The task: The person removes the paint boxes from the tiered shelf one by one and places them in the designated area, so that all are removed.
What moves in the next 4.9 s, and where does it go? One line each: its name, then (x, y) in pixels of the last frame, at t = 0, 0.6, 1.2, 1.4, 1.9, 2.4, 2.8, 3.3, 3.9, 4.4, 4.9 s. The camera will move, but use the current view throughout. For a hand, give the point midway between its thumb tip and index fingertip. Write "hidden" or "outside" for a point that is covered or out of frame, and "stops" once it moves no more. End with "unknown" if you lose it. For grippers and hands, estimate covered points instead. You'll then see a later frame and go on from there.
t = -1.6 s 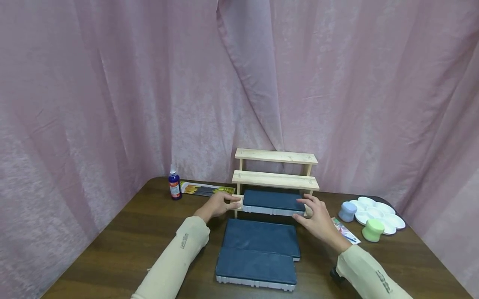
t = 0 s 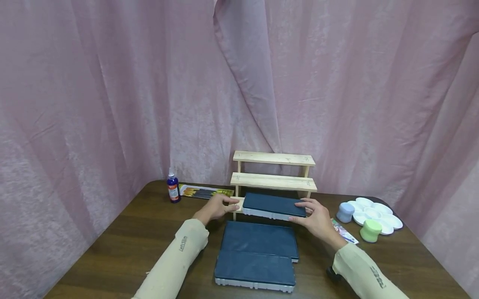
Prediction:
dark blue paint box with white base: (275, 205) (279, 210) (288, 217) (293, 220) (303, 229) (316, 234) (326, 239) (330, 247) (339, 254) (341, 261) (342, 269)
right hand: (288, 210) (295, 214) (306, 219) (310, 222) (322, 230) (336, 236) (347, 241) (352, 247) (363, 253) (363, 259) (364, 266)

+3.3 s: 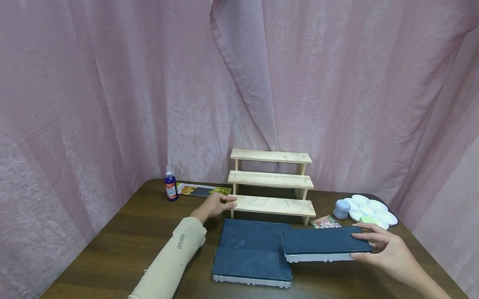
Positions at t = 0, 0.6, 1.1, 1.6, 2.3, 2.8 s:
dark blue paint box with white base: (326, 243) (335, 250) (337, 257) (337, 265) (334, 270) (332, 272)
right hand: (348, 243) (358, 248) (358, 255) (359, 262) (358, 272) (355, 273)

